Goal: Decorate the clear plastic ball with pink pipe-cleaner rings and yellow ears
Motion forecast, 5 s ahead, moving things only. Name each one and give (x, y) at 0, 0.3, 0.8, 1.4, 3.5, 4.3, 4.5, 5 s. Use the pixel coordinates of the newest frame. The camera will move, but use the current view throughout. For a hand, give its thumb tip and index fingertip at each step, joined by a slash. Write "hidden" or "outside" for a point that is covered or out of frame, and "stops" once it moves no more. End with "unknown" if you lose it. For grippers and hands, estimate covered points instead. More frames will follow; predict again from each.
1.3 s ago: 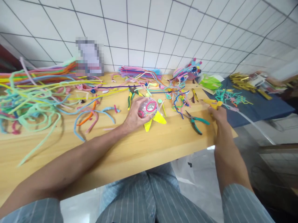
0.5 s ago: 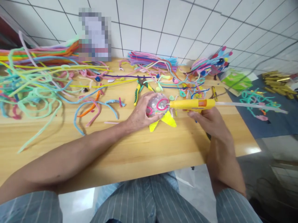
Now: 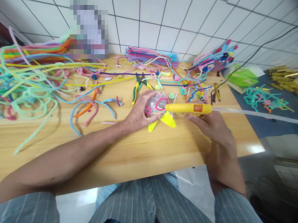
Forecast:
yellow hot glue gun: (190, 109) (188, 109) (187, 109) (187, 109) hidden (244, 105) (242, 106) (246, 106)

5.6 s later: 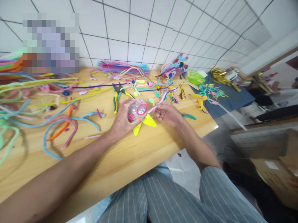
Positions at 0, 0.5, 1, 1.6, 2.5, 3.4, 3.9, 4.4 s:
light pink pipe cleaner: (158, 104) (156, 92) (157, 91) (157, 90) (159, 93) (161, 93) stops
left hand: (143, 118)/(136, 102) (142, 118)/(137, 102) (143, 119)/(137, 102) (138, 114)/(137, 102) (136, 114)/(136, 102) stops
right hand: (154, 105)/(156, 108) (144, 99)/(148, 100) (142, 101)/(145, 101) (142, 102)/(145, 102) (142, 105)/(144, 104) stops

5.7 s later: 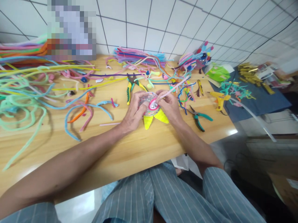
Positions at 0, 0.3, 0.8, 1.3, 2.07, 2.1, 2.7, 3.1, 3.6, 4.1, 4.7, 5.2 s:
light pink pipe cleaner: (173, 89) (173, 88) (172, 90) (173, 90) (177, 92) (177, 92) (177, 92) (178, 91) (178, 91) (180, 91) (176, 85) (179, 91)
left hand: (147, 103)/(149, 96) (149, 105)/(149, 96) (149, 106)/(148, 97) (150, 105)/(148, 96) (152, 108)/(150, 96) (152, 108)/(150, 96) (151, 109)/(150, 96) (150, 107)/(149, 96) (151, 109)/(149, 97) stops

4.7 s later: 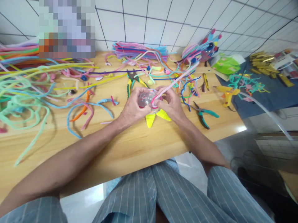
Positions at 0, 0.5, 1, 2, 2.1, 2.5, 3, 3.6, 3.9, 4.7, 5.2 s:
light pink pipe cleaner: (177, 80) (181, 86) (181, 87) (180, 85) (183, 86) (181, 84) (180, 86) (176, 86) (176, 89) (170, 90) (170, 90)

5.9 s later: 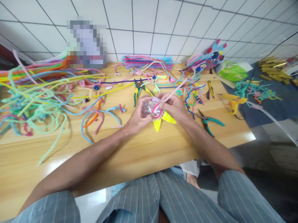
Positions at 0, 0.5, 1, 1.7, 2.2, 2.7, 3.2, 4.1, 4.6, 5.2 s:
clear plastic ball with pink rings and yellow ears: (153, 110) (152, 113) (153, 114) (153, 117) (151, 114) (150, 110) stops
light pink pipe cleaner: (173, 92) (174, 96) (173, 97) (173, 99) (178, 100) (174, 123) (171, 125) (169, 124) (166, 124) (166, 124)
left hand: (156, 115)/(152, 100) (159, 114)/(152, 103) (159, 115)/(154, 106) (158, 116)/(154, 108) (155, 113)/(150, 104) (152, 110)/(146, 101) (151, 109)/(147, 100) (150, 105)/(146, 99) stops
right hand: (159, 106)/(161, 104) (157, 112)/(160, 109) (158, 112)/(160, 110) (157, 114)/(158, 112) (157, 113)/(157, 111) (157, 116)/(153, 112) (159, 113)/(151, 111) (157, 116)/(152, 112) stops

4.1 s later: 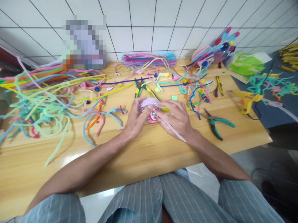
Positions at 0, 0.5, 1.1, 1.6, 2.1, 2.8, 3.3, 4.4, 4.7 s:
left hand: (151, 106)/(147, 100) (150, 106)/(147, 100) (149, 106)/(147, 100) (151, 109)/(146, 100) (151, 110)/(146, 101) (151, 110)/(146, 101) (152, 110)/(146, 101) (154, 111)/(146, 101) (154, 112)/(146, 101)

